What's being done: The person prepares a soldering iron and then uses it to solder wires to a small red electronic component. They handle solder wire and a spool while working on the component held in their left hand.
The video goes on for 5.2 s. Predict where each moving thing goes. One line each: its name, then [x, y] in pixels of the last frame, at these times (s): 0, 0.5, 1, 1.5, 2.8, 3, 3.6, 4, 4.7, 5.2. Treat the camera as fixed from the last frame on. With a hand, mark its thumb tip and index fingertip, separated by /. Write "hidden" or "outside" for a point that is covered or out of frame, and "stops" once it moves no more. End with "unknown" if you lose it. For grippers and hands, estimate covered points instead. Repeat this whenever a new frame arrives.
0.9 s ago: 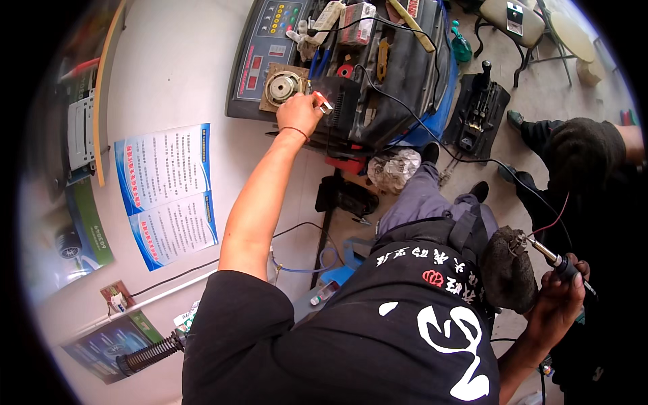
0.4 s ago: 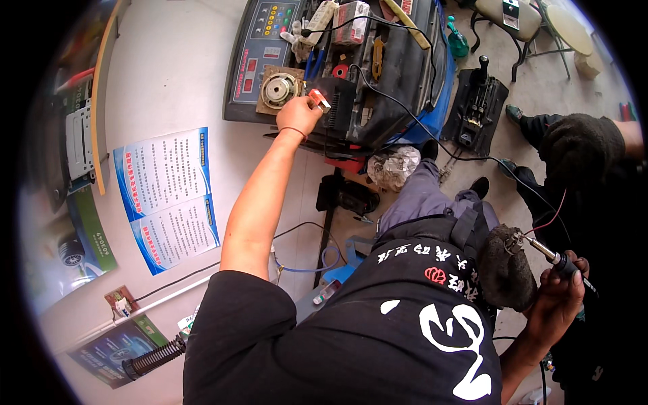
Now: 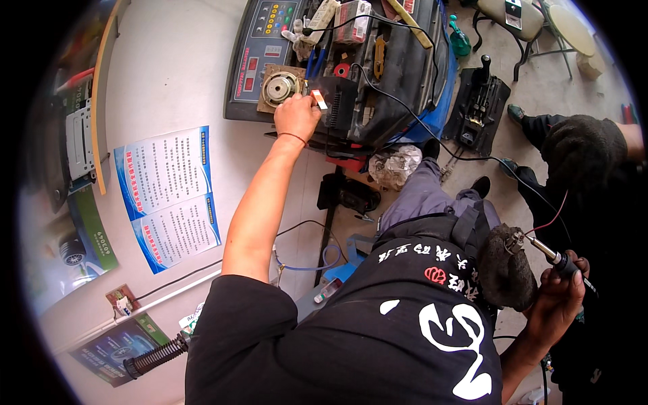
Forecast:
small red and white box: [319, 99] [327, 102] [326, 101] [332, 102] [332, 104] [351, 107] stops
left hand: [314, 110]/[311, 107] [319, 106]/[316, 103] [319, 106]/[315, 102] [320, 108]/[315, 100] [311, 105]/[307, 101] [312, 100]/[308, 96] [473, 232]/[488, 229] [476, 237]/[493, 236] [484, 233]/[498, 230] [484, 232]/[500, 230]

